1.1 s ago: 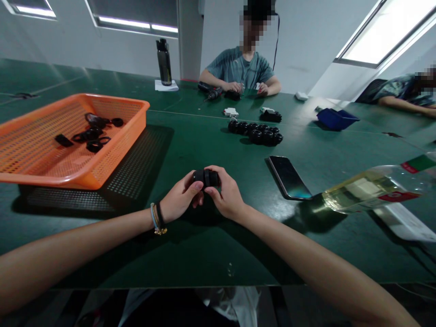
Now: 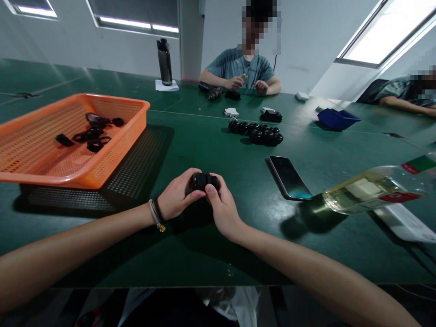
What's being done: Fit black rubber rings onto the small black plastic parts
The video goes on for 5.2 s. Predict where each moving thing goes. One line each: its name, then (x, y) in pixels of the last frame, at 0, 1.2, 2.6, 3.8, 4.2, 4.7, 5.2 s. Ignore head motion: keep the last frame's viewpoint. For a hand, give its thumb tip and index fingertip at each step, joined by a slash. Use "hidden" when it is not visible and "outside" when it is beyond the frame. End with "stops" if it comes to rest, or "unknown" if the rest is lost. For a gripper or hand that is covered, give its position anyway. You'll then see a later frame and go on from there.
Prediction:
left hand: (208, 191)/(204, 180) (205, 183)/(203, 182) (203, 175)/(199, 180) (208, 186)/(205, 174) (209, 182)/(205, 174) (201, 167)/(206, 191) (196, 174)/(200, 185)
right hand: (206, 184)/(203, 179) (203, 186)/(203, 174) (200, 183)/(201, 169) (206, 180)/(205, 175) (207, 176)/(205, 176) (208, 180)/(203, 178) (210, 176)/(202, 178)

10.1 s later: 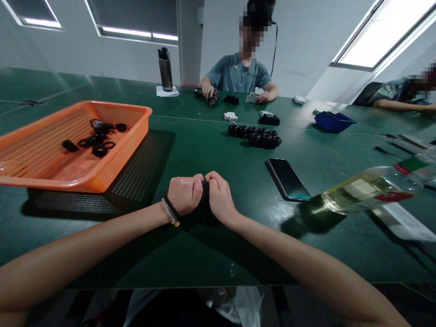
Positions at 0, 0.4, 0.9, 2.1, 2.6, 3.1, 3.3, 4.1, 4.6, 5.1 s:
black round plastic part with rubber ring: (205, 189) (206, 190) (205, 184) (207, 180) (207, 177) (219, 160) (228, 152) (244, 139) stops
left hand: (202, 179)/(202, 188) (203, 184)/(202, 188) (214, 185)/(207, 176) (208, 184)/(210, 170) (226, 285)/(249, 266) (227, 280)/(250, 267) (228, 280)/(250, 267) (230, 278)/(248, 264) stops
right hand: (212, 179)/(207, 186) (211, 181)/(205, 187) (212, 172)/(208, 179) (221, 171)/(216, 167) (204, 191)/(194, 190) (216, 172)/(209, 170) (223, 167)/(216, 160) (236, 155)/(234, 144) (235, 155)/(237, 144) (235, 153)/(241, 143)

